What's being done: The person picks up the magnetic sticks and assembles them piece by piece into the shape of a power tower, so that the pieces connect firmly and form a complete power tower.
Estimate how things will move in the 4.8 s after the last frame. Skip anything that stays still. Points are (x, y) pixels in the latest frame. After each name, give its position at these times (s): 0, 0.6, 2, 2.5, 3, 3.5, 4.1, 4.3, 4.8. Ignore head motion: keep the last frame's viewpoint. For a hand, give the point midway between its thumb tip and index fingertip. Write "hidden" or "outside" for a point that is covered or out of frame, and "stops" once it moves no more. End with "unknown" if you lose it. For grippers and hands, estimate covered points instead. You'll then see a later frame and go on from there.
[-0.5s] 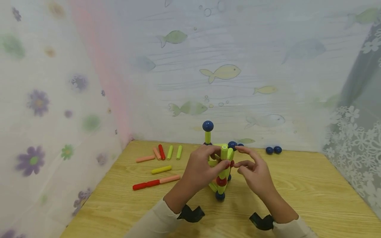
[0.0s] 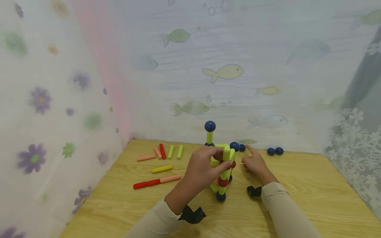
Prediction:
short lime green stick: (227, 155) (227, 155) (227, 155) (227, 154) (216, 144) (209, 142) stops
dark blue magnetic ball: (242, 147) (244, 152) (229, 144) (228, 143) (217, 133) (209, 131) stops
left hand: (228, 159) (228, 160) (227, 162) (226, 159) (190, 138) (166, 148) (157, 166) (149, 168) (147, 174)
right hand: (242, 152) (244, 154) (233, 143) (237, 149) (238, 158) (230, 164) stops

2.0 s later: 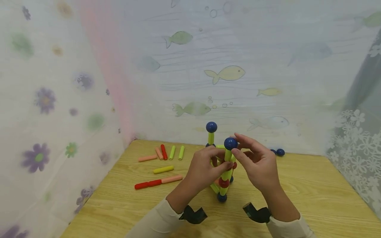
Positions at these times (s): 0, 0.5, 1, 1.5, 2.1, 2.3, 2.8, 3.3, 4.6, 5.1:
short lime green stick: (228, 155) (228, 155) (217, 144) (211, 142) stops
dark blue magnetic ball: (230, 143) (230, 143) (219, 133) (211, 131) stops
short red stick: (142, 185) (142, 185) (142, 185) (142, 185) (142, 185) (142, 185) (142, 185) (142, 185) (148, 185) (158, 184)
short red stick: (155, 182) (155, 182) (155, 182) (155, 182) (155, 182) (155, 182) (155, 182) (155, 182) (159, 178) (162, 175)
long peach stick: (172, 179) (172, 179) (172, 179) (172, 179) (172, 179) (172, 179) (172, 179) (172, 179) (173, 170) (175, 171)
left hand: (228, 162) (228, 160) (192, 138) (167, 148) (158, 167) (150, 168) (148, 174) (153, 177) (158, 179) (159, 177)
right hand: (234, 143) (238, 149) (240, 159) (232, 165) stops

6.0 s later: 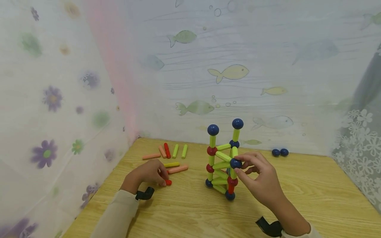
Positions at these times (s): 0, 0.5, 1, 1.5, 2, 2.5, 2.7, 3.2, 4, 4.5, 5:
short red stick: (167, 182) (191, 159) (223, 151) (239, 155) stops
dark blue magnetic ball: (276, 153) (276, 153) (276, 153) (276, 153) (276, 153) (274, 156) (272, 159) (252, 146) (234, 145) (237, 143) (239, 143)
left hand: (167, 182) (191, 160) (224, 152) (240, 158) (239, 158) (238, 158) (238, 159) (238, 158) (238, 159) (238, 159) (202, 152)
right hand: (233, 164) (234, 162) (234, 163) (242, 162) (270, 156) (271, 156) (270, 159) (252, 145) (241, 147) (240, 146) (231, 159)

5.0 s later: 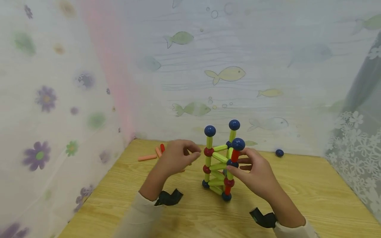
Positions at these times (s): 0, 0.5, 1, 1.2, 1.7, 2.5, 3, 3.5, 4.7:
magnetic stick-and-ball tower: (220, 168) (223, 168) (223, 168) (223, 168) (223, 168) (224, 168) (224, 167) (229, 165) (232, 165)
short lime green stick: (209, 142) (212, 144) (212, 145) (212, 145) (212, 144) (213, 141) (213, 141) (220, 148) (247, 153)
dark blue magnetic ball: (210, 131) (213, 134) (213, 134) (213, 133) (213, 133) (213, 133) (213, 133) (221, 137) (250, 140)
short red stick: (235, 155) (241, 155) (241, 155) (241, 155) (241, 154) (241, 155) (240, 154) (247, 148) (244, 134)
dark blue magnetic ball: (238, 144) (245, 143) (244, 142) (244, 142) (244, 142) (244, 143) (241, 142) (248, 136) (246, 124)
long yellow stick: (168, 166) (169, 166) (170, 166) (169, 166) (209, 154) (227, 149) (225, 148) (234, 147) (247, 133)
left hand: (200, 153) (177, 164) (166, 163) (165, 164) (206, 154) (223, 150) (217, 150) (218, 157) (168, 151)
right hand: (228, 159) (234, 161) (234, 160) (233, 160) (234, 160) (233, 158) (233, 158) (244, 153) (240, 154)

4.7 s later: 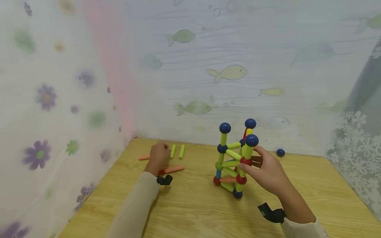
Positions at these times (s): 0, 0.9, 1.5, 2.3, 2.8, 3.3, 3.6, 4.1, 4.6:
short lime green stick: (248, 153) (249, 152) (249, 152) (250, 153) (250, 153) (249, 152) (249, 153) (250, 152) (254, 137)
dark blue magnetic ball: (252, 140) (252, 140) (251, 140) (252, 141) (253, 141) (252, 140) (252, 143) (253, 142) (257, 127)
short red stick: (245, 134) (245, 134) (246, 133) (235, 134) (234, 135) (233, 134) (234, 135) (234, 135) (226, 136)
dark blue magnetic ball: (250, 124) (250, 123) (250, 123) (238, 124) (237, 124) (236, 123) (237, 124) (237, 124) (228, 125)
long yellow stick: (249, 133) (249, 132) (249, 132) (242, 139) (241, 138) (240, 138) (240, 137) (240, 137) (237, 134)
long lime green stick: (173, 151) (173, 151) (177, 147) (235, 154) (238, 151) (235, 150) (235, 149) (234, 150) (250, 143)
left hand: (169, 150) (164, 157) (172, 155) (224, 157) (226, 153) (224, 152) (225, 152) (215, 152) (233, 167)
right hand: (242, 154) (241, 154) (241, 154) (240, 157) (239, 158) (242, 153) (243, 153) (244, 152) (251, 147)

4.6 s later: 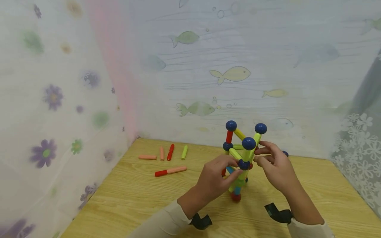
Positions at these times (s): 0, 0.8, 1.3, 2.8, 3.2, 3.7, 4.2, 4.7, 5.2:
short lime green stick: (258, 138) (249, 131) (240, 133) (239, 133) (240, 132) (240, 133) (233, 131) stops
dark blue magnetic ball: (261, 128) (252, 122) (243, 123) (242, 123) (242, 122) (243, 122) (235, 121) stops
short red stick: (229, 137) (226, 138) (224, 145) (224, 143) (225, 142) (224, 145) stops
dark blue magnetic ball: (231, 126) (228, 127) (225, 134) stops
long yellow stick: (240, 135) (238, 136) (234, 140) (233, 140) (234, 140) (233, 140) (231, 142) stops
long lime green stick: (254, 143) (250, 135) (246, 140) (245, 137) (245, 136) (245, 135) (241, 134) stops
long lime green stick: (185, 152) (185, 149) (190, 127) (241, 150) (242, 147) stops
short red stick: (161, 173) (161, 173) (161, 173) (161, 173) (161, 173) (161, 173) (161, 173) (162, 171) (176, 149)
left hand: (237, 168) (185, 155) (186, 132) (233, 152) (233, 150) (222, 152) (204, 155) (165, 170) (179, 148)
right hand: (254, 148) (246, 154) (246, 155) (245, 155) (246, 155) (246, 155) (248, 154) stops

